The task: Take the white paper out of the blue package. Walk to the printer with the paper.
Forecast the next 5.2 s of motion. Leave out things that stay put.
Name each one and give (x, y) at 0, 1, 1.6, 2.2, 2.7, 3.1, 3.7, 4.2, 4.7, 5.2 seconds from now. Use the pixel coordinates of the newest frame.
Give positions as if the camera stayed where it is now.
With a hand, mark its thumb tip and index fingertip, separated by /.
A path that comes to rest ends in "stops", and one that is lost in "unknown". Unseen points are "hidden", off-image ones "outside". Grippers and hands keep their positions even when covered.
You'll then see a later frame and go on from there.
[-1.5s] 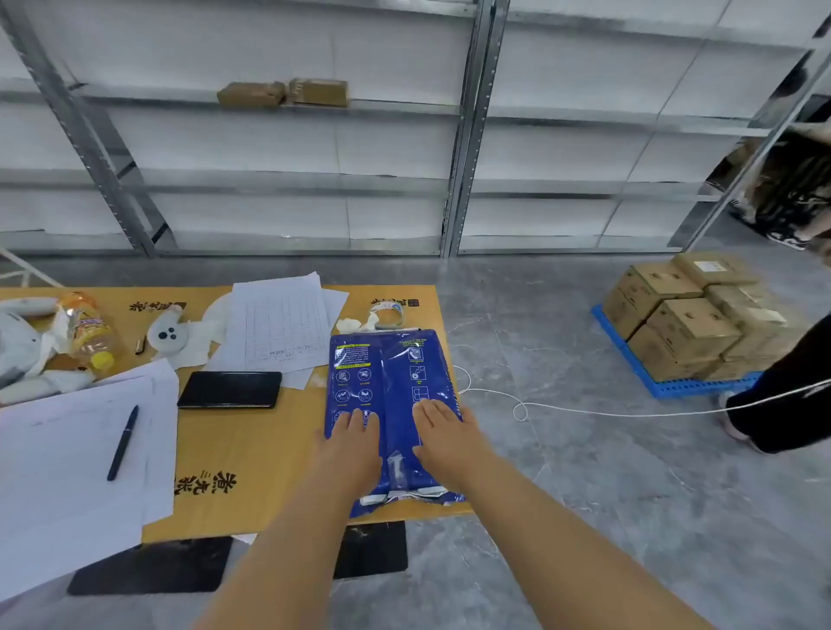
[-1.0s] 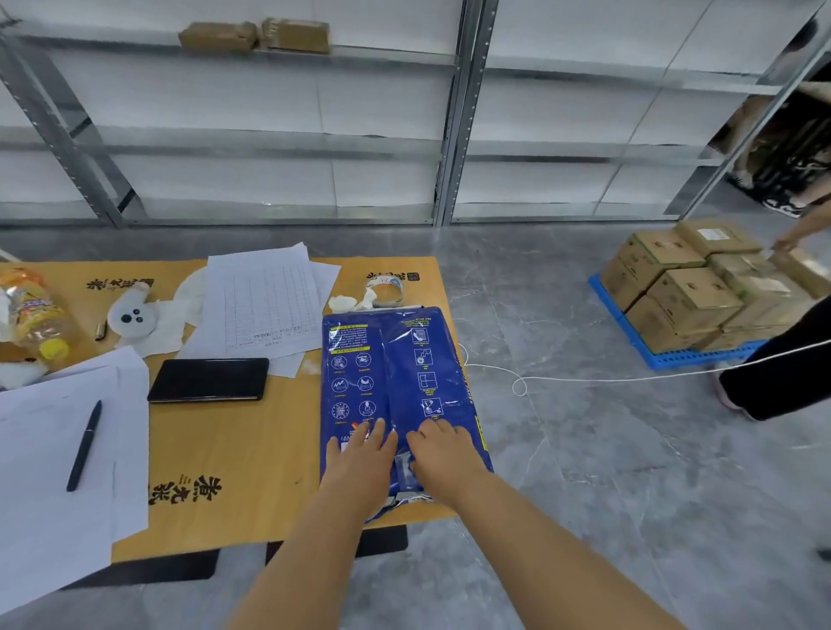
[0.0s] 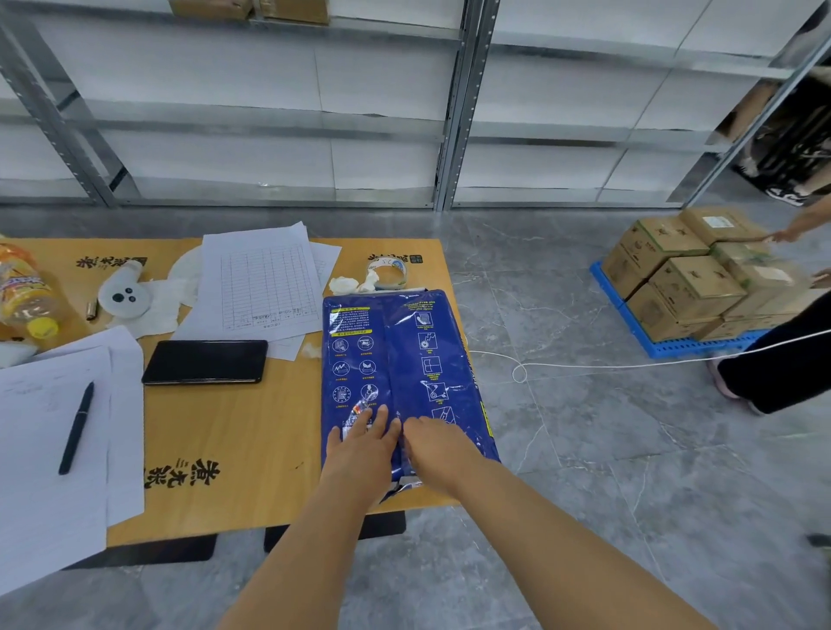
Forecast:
stack of white paper: hidden (407, 430) (407, 430) (407, 430) (410, 424) (409, 421) (406, 421) (404, 416) (417, 425) (426, 452)
left hand: (384, 458)/(396, 407) (369, 459)/(359, 440) (317, 503)/(337, 435) (339, 466)/(342, 415) (341, 460)/(343, 409) (341, 460)/(346, 409) (326, 543)/(334, 470) (321, 450)/(315, 480) (352, 492)/(349, 490) (352, 533)/(353, 535)
right hand: (404, 447)/(405, 431) (436, 475)/(436, 435) (504, 452)/(483, 450) (501, 443)/(489, 444) (490, 433)/(482, 430) (480, 425)/(479, 415) (468, 428)/(472, 415) (468, 441)/(477, 413) (512, 472)/(501, 455) (542, 485)/(536, 474)

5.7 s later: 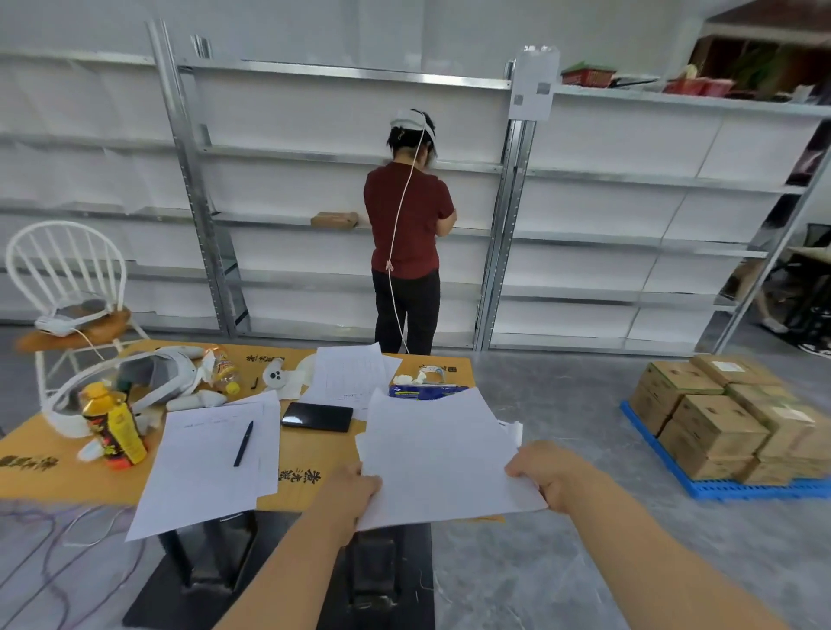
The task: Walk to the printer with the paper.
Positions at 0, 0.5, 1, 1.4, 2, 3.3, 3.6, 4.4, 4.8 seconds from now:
stack of white paper: (441, 459) (282, 440) (65, 468) outside outside hidden hidden hidden hidden
left hand: (377, 480)/(381, 479) (184, 490)/(182, 471) outside outside unknown
right hand: (513, 475)/(506, 468) (362, 449)/(349, 442) (174, 445)/(151, 443) (28, 487)/outside outside unknown

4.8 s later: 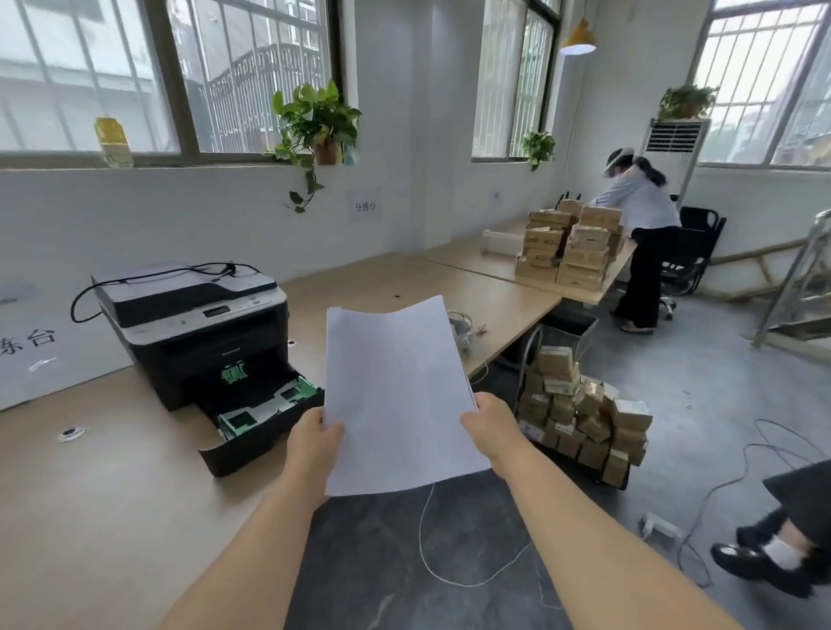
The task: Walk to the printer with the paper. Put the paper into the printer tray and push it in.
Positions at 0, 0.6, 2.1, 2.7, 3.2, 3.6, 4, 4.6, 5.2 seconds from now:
stack of white paper: (399, 399) (363, 371) (280, 332) (279, 353) (277, 366) (290, 381) (286, 386) (285, 401) (275, 375)
left hand: (335, 423)/(341, 414) (314, 395)/(318, 389) (250, 357)/(252, 351) (259, 377)/(251, 378) (261, 398)/(262, 391) (267, 416)/(268, 407) (274, 423)/(277, 405) (280, 438)/(272, 424) (255, 402)/(244, 395)
right hand: (465, 415)/(453, 405) (418, 374)/(407, 370) (324, 331)/(318, 333) (324, 356)/(316, 349) (322, 375)/(319, 369) (322, 379)/(321, 380) (318, 378)/(316, 384) (321, 408)/(315, 394) (314, 366)/(304, 367)

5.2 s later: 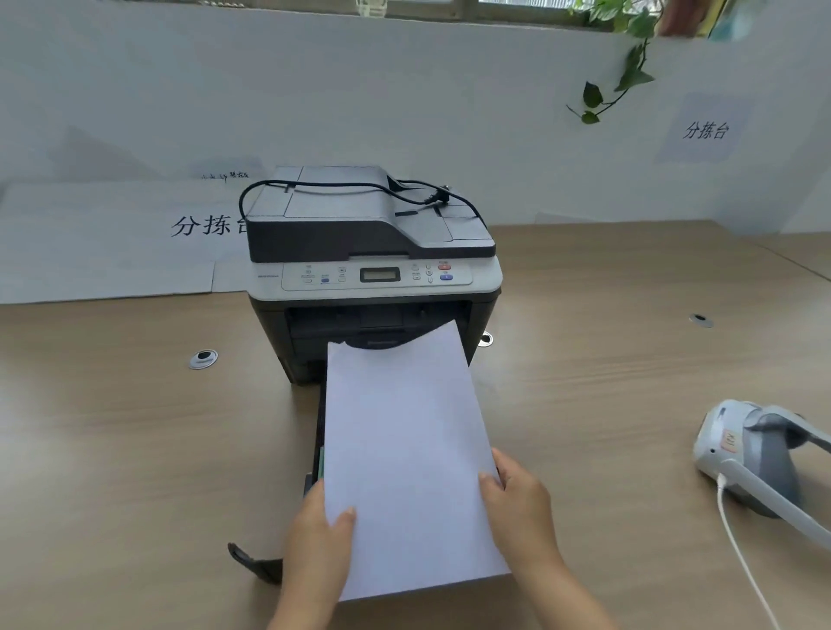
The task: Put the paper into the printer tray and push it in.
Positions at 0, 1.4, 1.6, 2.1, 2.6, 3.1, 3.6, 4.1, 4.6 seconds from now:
stack of white paper: (408, 461) (400, 439) stops
black printer paper tray: (316, 474) (316, 474) (316, 474) (316, 474) (316, 474) (316, 474) (316, 474) (394, 459) (396, 473)
left hand: (347, 509)/(342, 474) (339, 461)/(329, 436) (338, 463)/(332, 434) (345, 470)/(337, 443) (321, 482)/(323, 459) (335, 478)/(322, 458) (340, 476)/(329, 461) (319, 503)/(334, 496) (302, 568)/(310, 567)
right hand: (488, 481)/(467, 472) (464, 439)/(456, 428) (465, 445)/(454, 440) (461, 455)/(460, 426) (477, 468)/(468, 452) (467, 470)/(473, 445) (467, 470)/(469, 450) (460, 473)/(456, 458) (485, 538)/(490, 545)

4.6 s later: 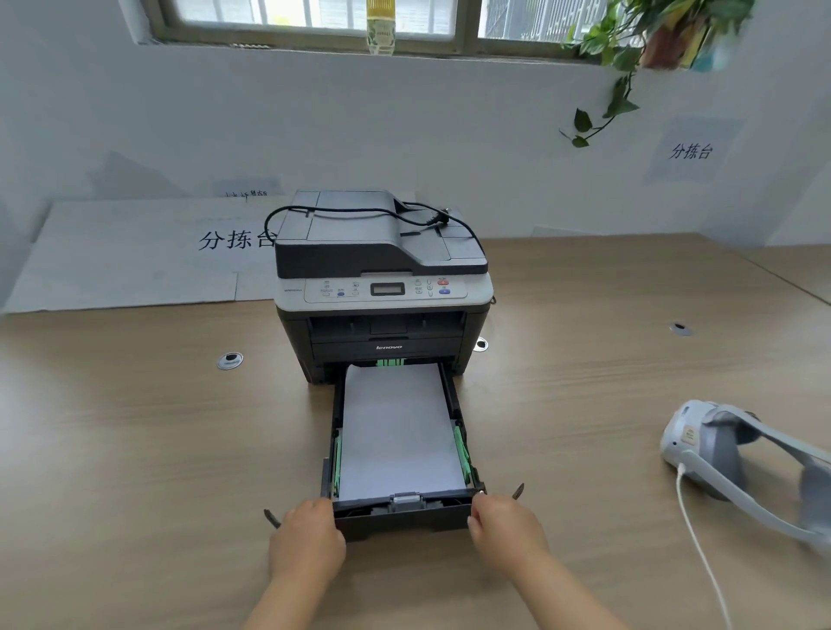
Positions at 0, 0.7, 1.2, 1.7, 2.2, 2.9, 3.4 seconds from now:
black printer paper tray: (400, 451) (399, 443) (394, 415) (393, 391) (391, 379) (389, 370) (386, 369)
left hand: (325, 526)/(331, 525) (329, 522)/(331, 529) (332, 463)/(333, 472) (336, 413)/(335, 421) (338, 387)/(338, 391) (340, 373)/(341, 381) (338, 395)/(338, 385)
right hand: (472, 506)/(476, 513) (464, 499)/(471, 506) (453, 446)/(458, 451) (444, 399)/(448, 402) (445, 378)/(443, 376) (448, 370)/(439, 363) (444, 376)/(438, 366)

